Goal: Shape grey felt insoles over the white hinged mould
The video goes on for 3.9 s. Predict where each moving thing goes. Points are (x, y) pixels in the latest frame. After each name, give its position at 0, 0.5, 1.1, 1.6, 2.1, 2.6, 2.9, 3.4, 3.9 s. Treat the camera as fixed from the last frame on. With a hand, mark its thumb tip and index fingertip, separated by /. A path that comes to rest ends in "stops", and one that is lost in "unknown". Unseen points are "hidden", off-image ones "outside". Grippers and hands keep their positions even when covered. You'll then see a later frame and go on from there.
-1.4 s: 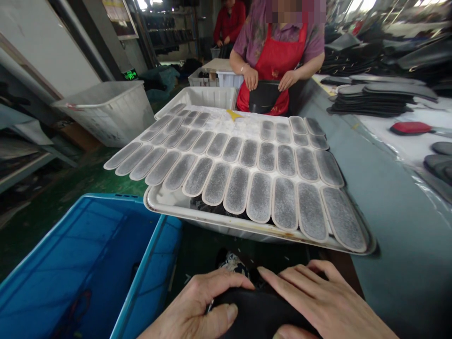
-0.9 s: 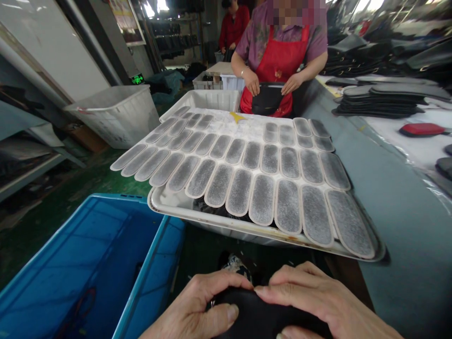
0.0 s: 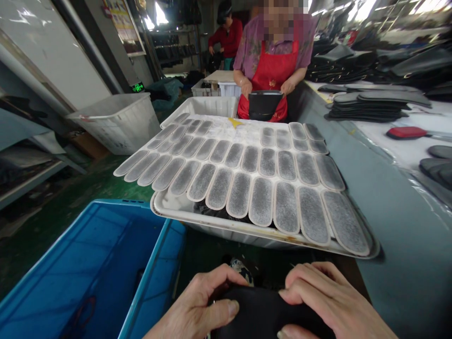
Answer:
black fabric shell: (263, 315) outside outside outside outside outside outside outside outside
left hand: (240, 308)/(251, 289) (243, 306)/(262, 288) outside/(279, 306) outside/(241, 307) (205, 338)/(224, 328) (238, 315)/(219, 327) (240, 311)/outside outside outside
right hand: (285, 321)/(286, 308) (291, 322)/(287, 304) outside/(264, 289) outside/(266, 295) outside/(253, 303) outside/(366, 337) outside/(346, 314) outside/(332, 302) outside/(330, 305)

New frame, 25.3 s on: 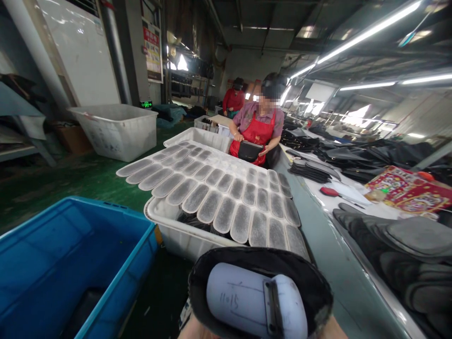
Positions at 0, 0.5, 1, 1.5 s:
black fabric shell: hidden (272, 299) (262, 298) (262, 295)

